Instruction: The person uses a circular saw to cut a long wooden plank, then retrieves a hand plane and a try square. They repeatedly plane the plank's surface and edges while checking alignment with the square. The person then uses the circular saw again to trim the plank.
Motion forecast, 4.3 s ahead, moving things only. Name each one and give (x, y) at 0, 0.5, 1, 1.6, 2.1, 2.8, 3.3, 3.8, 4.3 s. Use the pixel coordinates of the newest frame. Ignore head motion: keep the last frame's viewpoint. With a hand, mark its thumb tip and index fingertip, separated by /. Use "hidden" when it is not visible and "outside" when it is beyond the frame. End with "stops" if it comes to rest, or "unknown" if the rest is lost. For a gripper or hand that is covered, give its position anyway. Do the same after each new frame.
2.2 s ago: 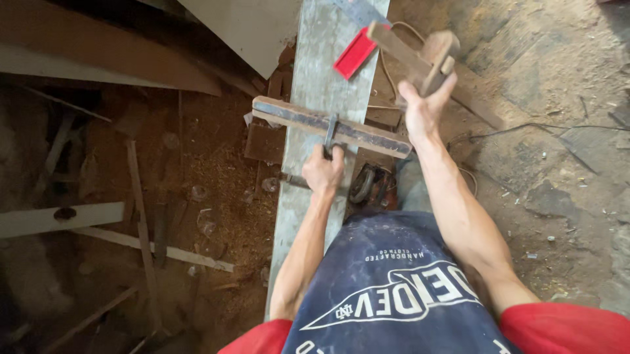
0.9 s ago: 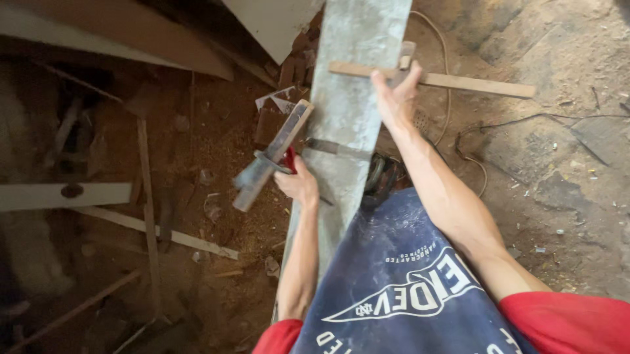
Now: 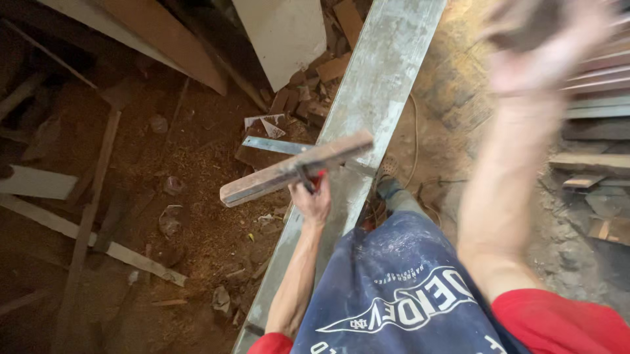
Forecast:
wooden marking gauge with long beam: (527, 22) (428, 56) (441, 62) (458, 72) (422, 91) (430, 75) (439, 12) (404, 56) (403, 78)
try square with red handle: (290, 149) (305, 173) (296, 167) (300, 174) (296, 170) (297, 172) (298, 168) (293, 166) (297, 174)
dark wooden bar gauge with metal rod: (298, 168) (332, 214) (323, 189) (367, 172) (360, 183) (359, 183) (367, 168) (380, 166) (387, 161)
left hand: (326, 175)/(313, 177) (337, 236)/(326, 232) (334, 211)/(325, 209) (369, 181)/(359, 172) (366, 182)/(354, 167) (367, 183)/(354, 165) (370, 185)/(359, 181) (361, 190)/(351, 183) (369, 192)/(358, 192)
right hand: outside/(519, 4) (437, 35)/(420, 29) (448, 39)/(428, 39) (445, 80)/(460, 76) (395, 89)/(427, 85) (404, 71)/(436, 68) outside (395, 19)/(384, 26) (411, 52)/(394, 56)

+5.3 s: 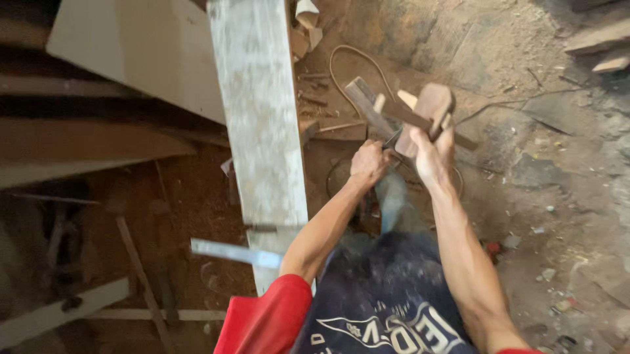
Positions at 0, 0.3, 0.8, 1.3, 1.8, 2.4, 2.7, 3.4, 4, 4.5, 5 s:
wooden marking gauge with long beam: (425, 118) (428, 92) (312, 148) (323, 156) (308, 87) (156, 137) (216, 102) (318, 142) (318, 153) (313, 116) (308, 81)
dark wooden bar gauge with metal rod: (378, 118) (407, 74) stops
left hand: (391, 151)/(384, 149) (397, 135)/(386, 122) (268, 202)/(239, 199) (270, 206)/(244, 202) (269, 205)/(242, 203) (270, 202)/(244, 200) (272, 204)/(243, 201) (266, 178)/(240, 175) (266, 180)/(238, 178) (264, 183)/(236, 180) (265, 177)/(238, 174)
right hand: (416, 125)/(430, 105) (415, 103)/(432, 83) (291, 171)/(322, 129) (297, 168)/(328, 148) (305, 67)/(303, 66) (111, 95)/(122, 111) (197, 112)/(207, 91) (289, 150)/(320, 134) (290, 166)/(324, 149) (280, 134)/(320, 117) (272, 96)/(312, 76)

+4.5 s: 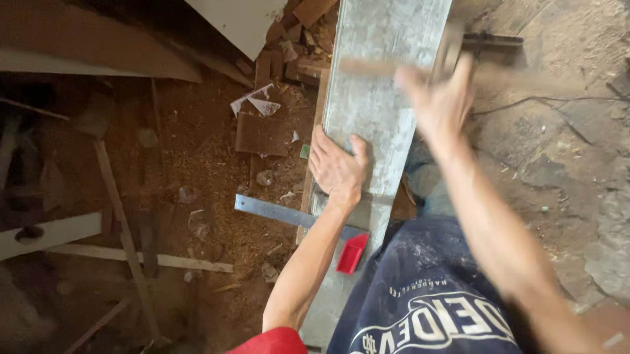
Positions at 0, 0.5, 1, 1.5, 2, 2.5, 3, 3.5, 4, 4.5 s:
wooden marking gauge with long beam: (446, 67) (462, 16) (414, 158) (411, 206) (437, 169) (415, 157) (413, 153) (410, 152) outside (409, 4)
try square with red handle: (300, 218) (300, 218) (296, 222) (286, 203) (341, 111) (338, 105) (338, 104) (340, 103) (350, 193) (360, 212)
left hand: (351, 140)/(314, 128) (351, 132)/(313, 120) (309, 221)/(303, 224) (296, 212)/(280, 192) (339, 118)/(339, 98) (328, 101)/(326, 85) (325, 97)/(326, 84) (325, 95)/(325, 83) (345, 194)/(341, 191) (355, 203)/(351, 202)
right hand: (398, 81)/(443, 70) (405, 24)/(464, 10) (389, 182)/(425, 147) (405, 222)/(421, 189) (449, 184)/(446, 109) (432, 167)/(434, 103) (433, 162)/(430, 107) (426, 163)/(425, 108) outside outside

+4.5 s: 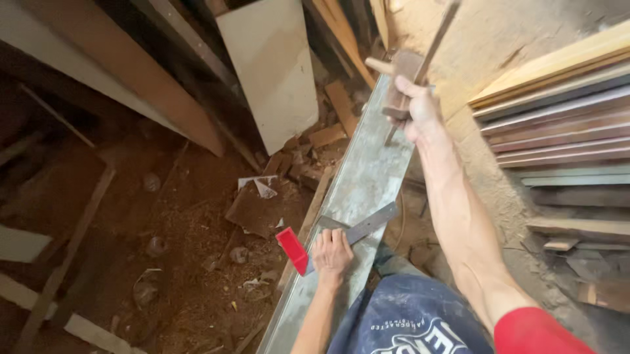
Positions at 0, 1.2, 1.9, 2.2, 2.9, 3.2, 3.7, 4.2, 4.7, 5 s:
wooden marking gauge with long beam: (406, 87) hidden (417, 157) (416, 157) (412, 176) (417, 153) (426, 150) (423, 144) (431, 145) (436, 209)
try square with red handle: (348, 236) (351, 217) (366, 235) (365, 232) (361, 231) (336, 218) (359, 229) (367, 234) (361, 219) (344, 164)
left hand: (346, 226)/(343, 226) (347, 217)/(343, 220) (369, 227)/(362, 229) (369, 227)/(361, 229) (371, 227)/(362, 230) (372, 225)/(363, 228) (371, 227)/(364, 230) (371, 230)/(363, 233) (355, 211)/(349, 215) (338, 155)/(333, 155)
right hand: (401, 63)/(394, 66) (418, 75)/(408, 82) (405, 160)/(428, 148) (394, 154)/(422, 149) (382, 173)/(409, 177) (387, 152)/(416, 155) (397, 141)/(420, 140) (391, 136)/(426, 138) (441, 133)/(438, 137) (438, 202)/(436, 188)

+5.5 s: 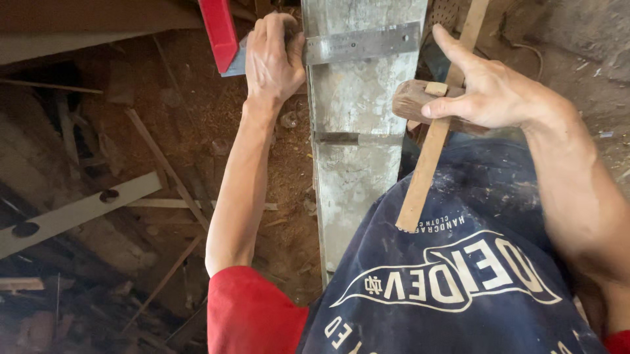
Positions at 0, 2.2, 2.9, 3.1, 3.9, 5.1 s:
wooden marking gauge with long beam: (440, 105) outside outside outside outside outside
try square with red handle: (315, 51) (337, 81) (294, 41) (315, 43) (314, 49) outside
left hand: (299, 32)/(291, 23) (324, 88)/(318, 79) (296, 54)/(300, 51) (326, 54)/(314, 57) (313, 46)/(315, 60) outside
right hand: (428, 114)/(447, 28) outside outside outside outside (388, 6)/outside

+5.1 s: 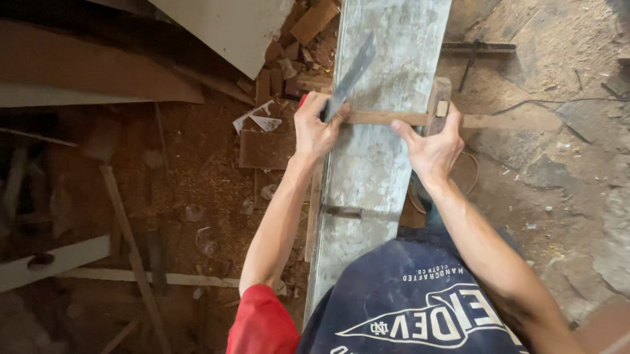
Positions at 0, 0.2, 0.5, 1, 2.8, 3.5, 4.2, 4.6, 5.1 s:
wooden marking gauge with long beam: (438, 113) (450, 79) (454, 41) (438, 69) (424, 147) (423, 147) (424, 144) (425, 148) (420, 146)
try square with red handle: (337, 96) (333, 74) (332, 32) (330, 45) (349, 86) (348, 88) stops
left hand: (348, 106)/(338, 105) (350, 72)/(344, 73) (352, 30)/(336, 27) (343, 71)/(328, 64) (341, 77)/(333, 56) (340, 76)/(331, 68) unknown
right hand: (393, 122)/(445, 99) (403, 92)/(455, 69) (408, 54)/(460, 26) (403, 87)/(443, 63) (416, 138)/(436, 81) (417, 137)/(437, 84) (416, 137)/(435, 83) (414, 138)/(436, 83) (410, 136)/(430, 83)

